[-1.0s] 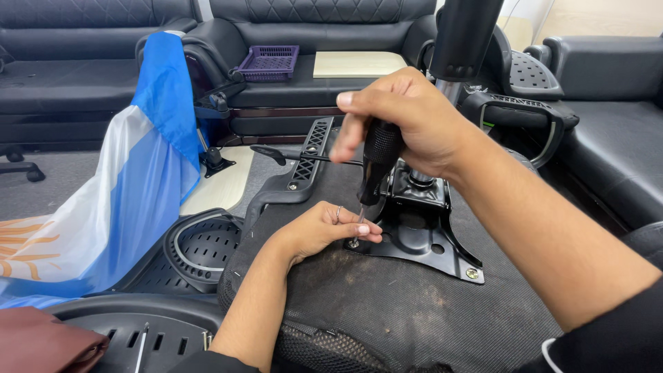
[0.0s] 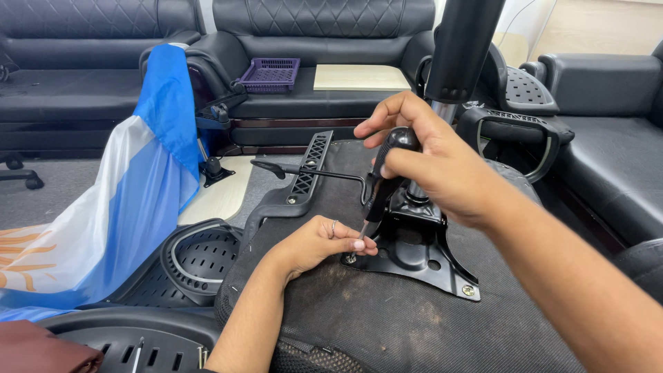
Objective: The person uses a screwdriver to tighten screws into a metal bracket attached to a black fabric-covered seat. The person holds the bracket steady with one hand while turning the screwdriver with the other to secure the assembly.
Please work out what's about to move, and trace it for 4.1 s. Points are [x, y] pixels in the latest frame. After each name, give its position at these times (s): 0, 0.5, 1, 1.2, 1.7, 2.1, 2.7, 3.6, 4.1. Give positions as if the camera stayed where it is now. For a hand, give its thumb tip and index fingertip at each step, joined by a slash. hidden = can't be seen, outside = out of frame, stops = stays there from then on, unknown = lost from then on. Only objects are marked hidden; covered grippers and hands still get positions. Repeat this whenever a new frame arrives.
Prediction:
black-handled screwdriver: [384, 186] [374, 190] [371, 181] [372, 188] [381, 191] [373, 188] [373, 188] [378, 196] [379, 194]
right hand: [385, 154]/[374, 127] [354, 175]/[374, 152] [367, 182]/[355, 117] [371, 184]/[353, 154] [374, 156]/[414, 146] [366, 177]/[385, 128] [371, 183]/[363, 151] [383, 185]/[372, 170] [373, 146]/[405, 156]

